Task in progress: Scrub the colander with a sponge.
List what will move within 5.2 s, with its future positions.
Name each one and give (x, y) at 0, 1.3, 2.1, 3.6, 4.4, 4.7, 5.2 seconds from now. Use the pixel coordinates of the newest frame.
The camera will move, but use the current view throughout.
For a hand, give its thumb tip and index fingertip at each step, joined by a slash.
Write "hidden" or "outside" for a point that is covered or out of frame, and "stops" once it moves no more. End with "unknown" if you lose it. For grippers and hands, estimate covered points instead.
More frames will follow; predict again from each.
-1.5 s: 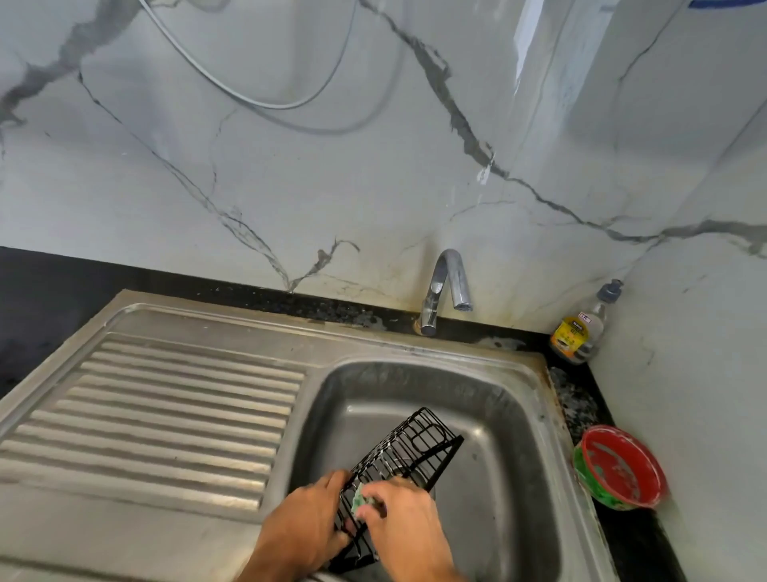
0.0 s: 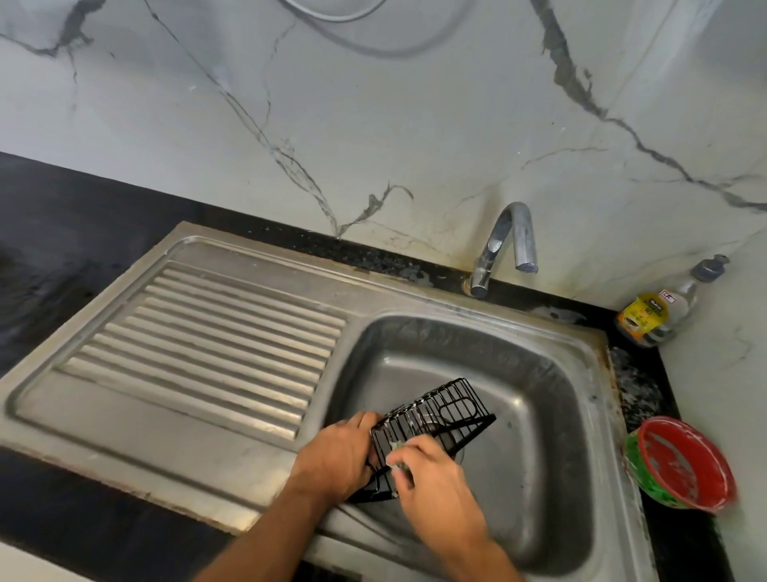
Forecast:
small green sponge: (400, 458) hidden (404, 433) (402, 439) (412, 422) (412, 450) (423, 465)
left hand: (371, 451)/(378, 423) (384, 446)/(376, 417) (375, 446)/(377, 420) (390, 449)/(380, 421) stops
right hand: (394, 461)/(385, 454) (382, 445)/(378, 442) (407, 448)/(406, 449) (395, 444)/(393, 420) (413, 424)/(401, 415) (414, 449)/(411, 447) (428, 457)/(417, 453)

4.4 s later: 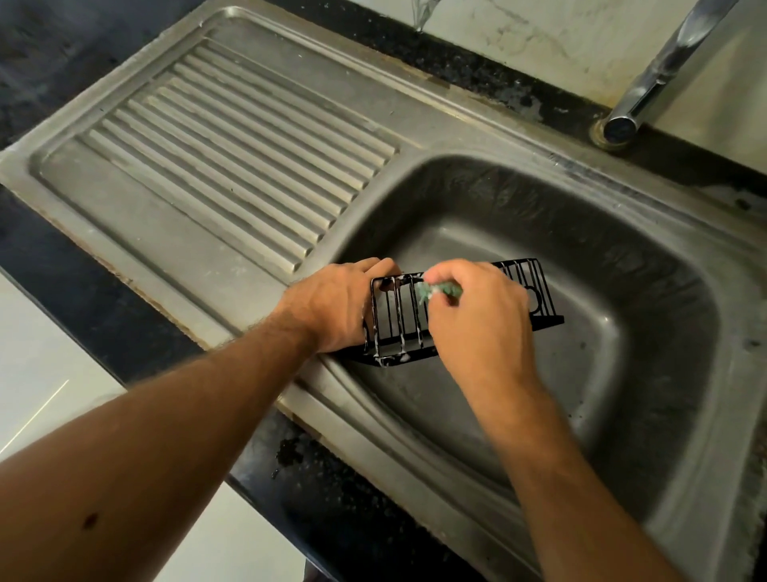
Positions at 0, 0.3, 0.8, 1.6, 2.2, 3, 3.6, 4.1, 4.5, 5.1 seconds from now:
black wire basket colander: (458, 311) (456, 315) (456, 321) (454, 326) (452, 330) (451, 332) (451, 329) (451, 325) (454, 333) (450, 328)
small green sponge: (437, 290) (427, 325) (437, 347) (453, 304) (444, 298) (445, 346) (465, 332) (469, 318) (470, 302) (491, 317)
left hand: (400, 315)/(400, 284) (399, 318)/(400, 283) (399, 321)/(403, 286) (388, 319)/(405, 284) (379, 324)/(402, 287) (378, 317)/(405, 288) (370, 317)/(403, 287) (383, 315)/(401, 288) (392, 312)/(406, 292) (386, 315)/(402, 289)
right hand: (438, 294)/(426, 278) (430, 325)/(426, 321) (447, 341)/(434, 330) (465, 310)/(455, 286) (434, 294)/(439, 289) (445, 344)/(447, 339) (462, 337)/(471, 318) (464, 328)/(464, 306) (468, 308)/(469, 293) (489, 324)/(489, 313)

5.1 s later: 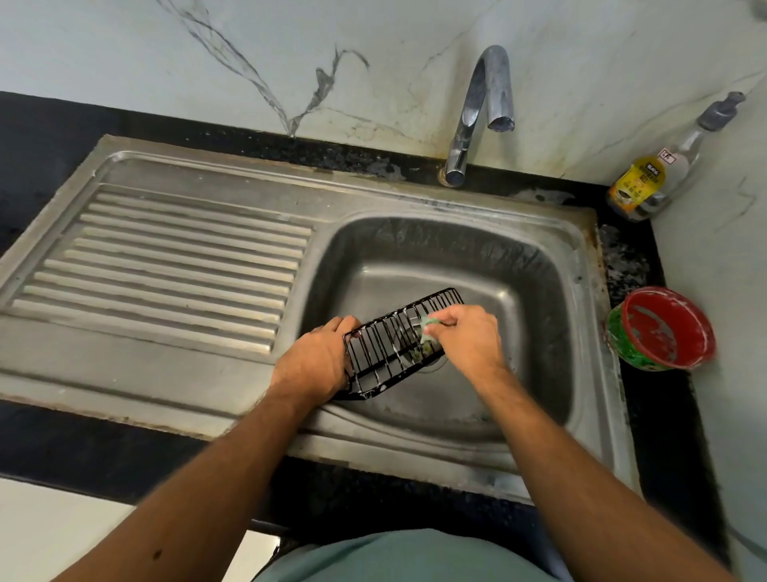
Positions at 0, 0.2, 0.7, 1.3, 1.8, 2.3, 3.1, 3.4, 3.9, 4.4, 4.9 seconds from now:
small green sponge: (429, 325) (430, 339) (424, 324) (435, 311) (427, 306) (437, 327) (444, 314) (456, 335) (471, 300) (466, 319) (470, 333)
right hand: (430, 330)/(427, 323) (432, 334)/(422, 325) (427, 328)/(419, 314) (440, 315)/(428, 306) (423, 307)/(430, 291) (440, 322)/(433, 315) (439, 320)/(441, 317) (450, 331)/(450, 331) (467, 305)/(466, 292) (462, 324)/(460, 314) (464, 332)/(461, 326)

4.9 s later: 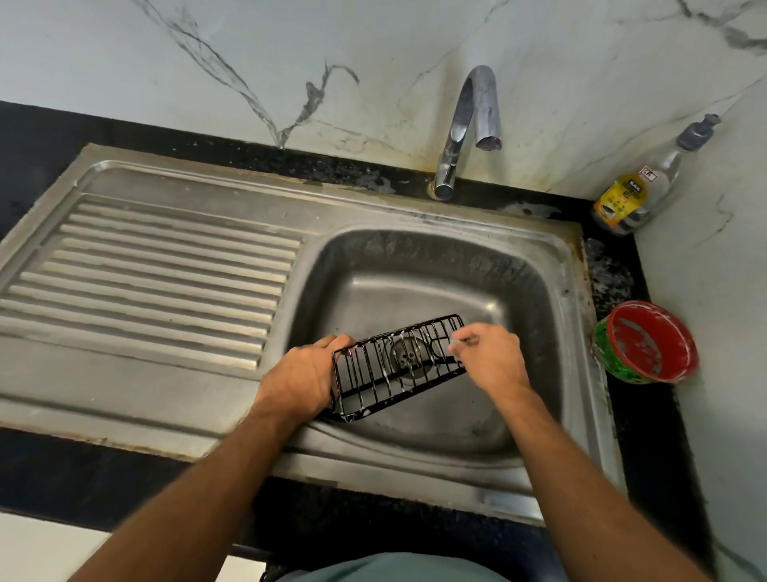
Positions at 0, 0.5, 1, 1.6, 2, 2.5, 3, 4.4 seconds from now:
black wire basket colander: (398, 367) (398, 360) (392, 331) (392, 344) (393, 346) (392, 354) (403, 362) (400, 364)
small green sponge: (459, 347) (462, 321) (465, 314) (456, 308) (459, 310) (460, 320) (479, 348) (453, 329)
left hand: (348, 372)/(356, 351) (346, 367)/(352, 348) (353, 375)/(348, 337) (352, 379)/(357, 342) (344, 379)/(354, 345) (334, 384)/(352, 351) (335, 383)/(356, 347) (370, 407)/(340, 327)
right hand: (453, 346)/(450, 340) (457, 326)/(456, 313) (470, 316)/(465, 314) (462, 303)/(459, 294) (469, 303)/(467, 296) (470, 316)/(463, 310) (476, 342)/(468, 334) (466, 331)/(441, 323)

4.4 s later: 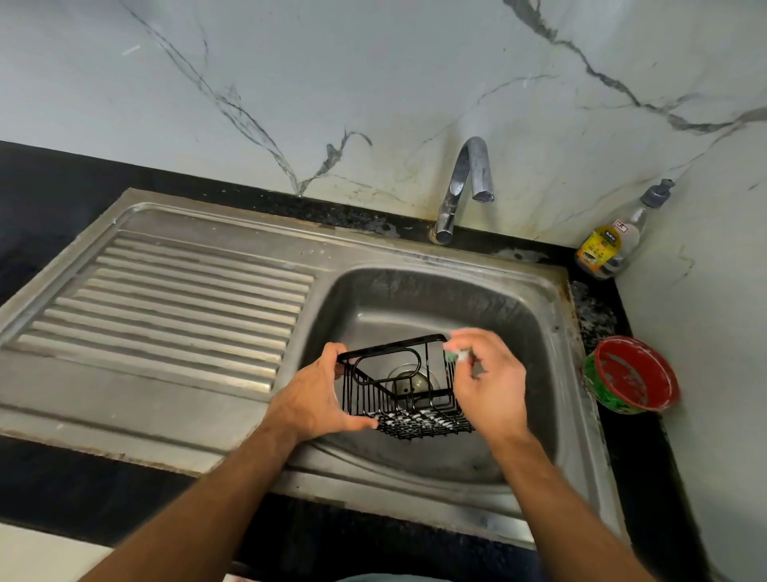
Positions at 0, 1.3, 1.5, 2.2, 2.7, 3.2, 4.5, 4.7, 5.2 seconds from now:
black wire basket colander: (405, 389) (406, 394) (402, 394) (396, 397) (395, 394) (396, 391) (402, 378) (412, 372) (413, 369)
small green sponge: (455, 354) (443, 350) (453, 376) (423, 366) (420, 365) (419, 394) (416, 372) (372, 389) (357, 385)
left hand: (377, 429)/(350, 354) (373, 438)/(344, 378) (374, 439)/(345, 379) (373, 437)/(344, 380) (374, 438)/(343, 382) (373, 437)/(344, 378) (367, 396)/(350, 386) (362, 396)/(349, 385) (370, 397)/(350, 383)
right hand: (467, 357)/(445, 348) (438, 355)/(434, 359) (442, 373)/(439, 374) (426, 370)/(418, 368) (430, 374)/(416, 371) (428, 400)/(414, 396) (424, 379)/(415, 359) (386, 402)/(373, 388) (373, 410)/(367, 387)

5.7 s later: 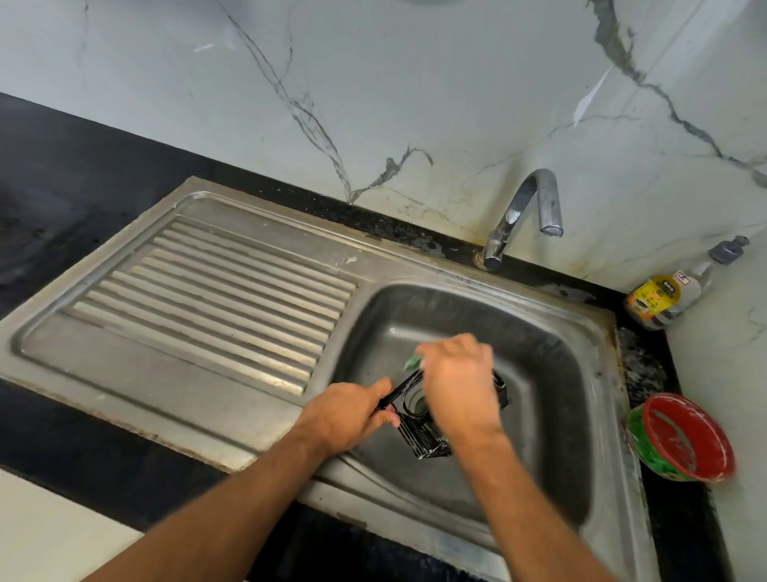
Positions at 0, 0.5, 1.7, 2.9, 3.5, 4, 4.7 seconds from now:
black wire basket colander: (439, 404) (436, 400) (441, 386) (433, 391) (427, 397) (427, 378) (440, 359)
small green sponge: (413, 361) (434, 366) (419, 427) (441, 407) (427, 385) (441, 363) (436, 408)
left hand: (403, 420)/(386, 392) (403, 420)/(380, 402) (398, 410)/(377, 396) (378, 407)/(372, 390) (378, 403)/(379, 393) (392, 409)/(384, 396) (425, 392)/(436, 382)
right hand: (421, 390)/(419, 374) (443, 377)/(439, 361) (427, 429)/(419, 418) (459, 409)/(446, 396) (442, 385)/(428, 375) (461, 373)/(448, 353) (452, 411)/(438, 392)

